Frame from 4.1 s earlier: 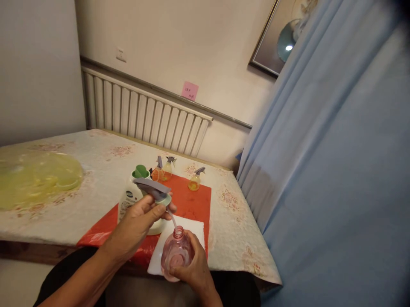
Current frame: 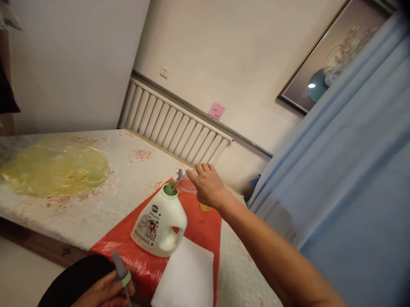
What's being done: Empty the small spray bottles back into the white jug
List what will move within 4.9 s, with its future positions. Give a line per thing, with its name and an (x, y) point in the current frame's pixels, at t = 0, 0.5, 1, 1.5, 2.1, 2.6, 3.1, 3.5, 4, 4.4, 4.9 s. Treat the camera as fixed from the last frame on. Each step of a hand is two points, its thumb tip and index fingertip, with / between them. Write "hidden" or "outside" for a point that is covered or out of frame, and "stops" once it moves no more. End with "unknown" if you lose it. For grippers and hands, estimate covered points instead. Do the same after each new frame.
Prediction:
pink spray bottle: (190, 183) (187, 184) (186, 183) (190, 194) (201, 259) (201, 276) (201, 281) (200, 291) (197, 296) stops
grey and green trigger spray head: hidden (121, 270) (121, 270) (121, 269) (169, 217) (188, 210) (199, 233) (203, 240) (207, 236) (207, 236) (212, 238)
right hand: (200, 188)/(190, 175) (196, 186)/(187, 174) (194, 188)/(185, 174) (192, 203)/(193, 184) (195, 267)/(205, 237) (194, 288)/(207, 250) (195, 303)/(206, 252) outside/(203, 255) outside/(200, 261) outside/(198, 263) outside/(199, 259)

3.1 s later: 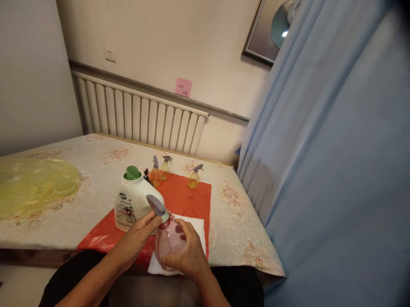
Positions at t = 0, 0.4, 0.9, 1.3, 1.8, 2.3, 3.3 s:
pink spray bottle: (170, 244) (168, 251) (164, 256) (164, 256) (166, 256) (167, 254) (170, 253)
grey and green trigger spray head: (158, 206) (159, 210) (167, 206) (168, 207) (173, 207) (175, 207) (179, 207)
left hand: (163, 216)/(171, 212) (165, 222)/(172, 218) (167, 217)/(169, 210) (169, 219)/(171, 209) (171, 217)/(172, 216) (171, 213)/(175, 213) (178, 217)/(177, 213)
right hand: (165, 261)/(174, 220) (160, 270)/(171, 223) (159, 269)/(168, 229) (158, 271)/(166, 231) (160, 269)/(169, 228) (162, 266)/(171, 228) (165, 265)/(174, 227)

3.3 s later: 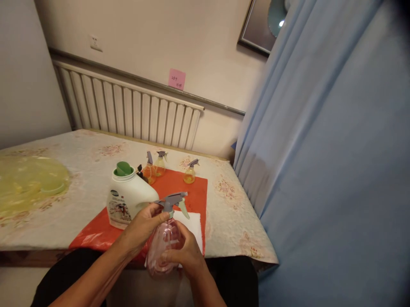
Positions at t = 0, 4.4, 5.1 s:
pink spray bottle: (164, 248) (202, 177) (202, 177)
grey and green trigger spray head: (172, 202) (206, 167) (206, 167)
yellow spray bottle: (190, 176) (184, 177) (183, 233)
grey and white trigger spray head: (193, 164) (189, 163) (189, 203)
left hand: (171, 212)/(171, 208) (178, 225)/(179, 222) (185, 220)/(189, 212)
right hand: (159, 260)/(169, 222) (182, 180)/(187, 174) (182, 240)/(183, 216)

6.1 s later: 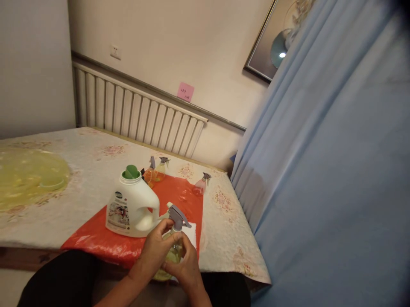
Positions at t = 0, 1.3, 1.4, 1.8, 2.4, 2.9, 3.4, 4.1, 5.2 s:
yellow spray bottle: (170, 258) (159, 270) (159, 270) (158, 271) (160, 267) (160, 268) (159, 266) (162, 264) (161, 262)
grey and white trigger spray head: (178, 217) (173, 232) (174, 231) (177, 228) (176, 227) (179, 228) (166, 209) (159, 201) (164, 226)
left hand: (179, 231)/(177, 226) (173, 230)/(180, 215) (175, 233)/(180, 218) (176, 234)/(178, 220) (172, 238)/(175, 222) (172, 239)/(178, 229) (168, 227)/(170, 216) (163, 217)/(167, 204) (158, 230)/(172, 217)
right hand: (164, 265)/(170, 235) (155, 282)/(165, 238) (154, 285)/(165, 239) (154, 284)/(163, 241) (154, 278)/(164, 237) (153, 280)/(163, 238) (154, 282)/(165, 237) (155, 280)/(167, 236) (155, 273)/(166, 232)

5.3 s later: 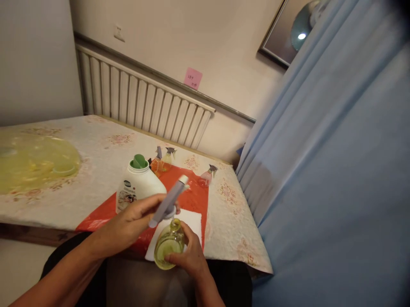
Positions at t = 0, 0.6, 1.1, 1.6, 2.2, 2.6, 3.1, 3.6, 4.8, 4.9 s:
yellow spray bottle: (169, 246) (168, 247) (175, 232) (173, 180) (157, 162) (154, 162) (154, 161) (154, 161) (151, 159) (151, 158)
grey and white trigger spray head: (168, 202) (137, 186) (113, 216) (98, 235) stops
left hand: (167, 216)/(178, 204) (145, 200)/(149, 189) (116, 227)/(119, 220) (99, 244)/(103, 237) stops
right hand: (163, 260)/(174, 222) (162, 261)/(172, 224) (172, 242)/(179, 211) (170, 190)/(173, 168) (162, 170)/(156, 152) (160, 169)/(153, 153) (160, 169)/(153, 152) (162, 167)/(152, 152) (162, 162)/(148, 149) (161, 162)/(147, 150)

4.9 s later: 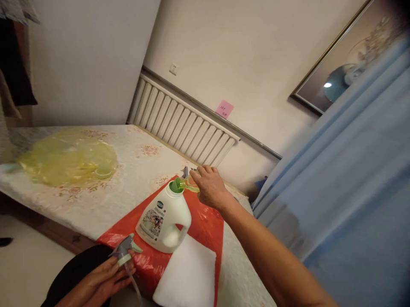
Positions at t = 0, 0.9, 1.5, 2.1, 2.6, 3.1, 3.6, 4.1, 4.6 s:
yellow spray bottle: (193, 183) (190, 180) (190, 178) (189, 178) (192, 185) (204, 224) (205, 273) (205, 275) (201, 277)
grey and white trigger spray head: (125, 249) (123, 249) (123, 250) (124, 250) (124, 251) (146, 230) (193, 211) (197, 212) (208, 230)
left hand: (122, 263)/(128, 255) (120, 265)/(128, 256) (121, 264)/(128, 255) (121, 265)/(128, 256) (122, 267)/(129, 256) (149, 247)/(154, 231) (199, 228)/(199, 213) (204, 233)/(203, 218) (214, 252)/(212, 233)
right hand: (202, 189)/(191, 174) (199, 182)/(188, 172) (196, 180)/(185, 171) (193, 179)/(185, 172) (200, 191)/(190, 174) (196, 237)/(205, 209) (198, 290)/(210, 249) (197, 295)/(209, 252) (193, 297)/(206, 252)

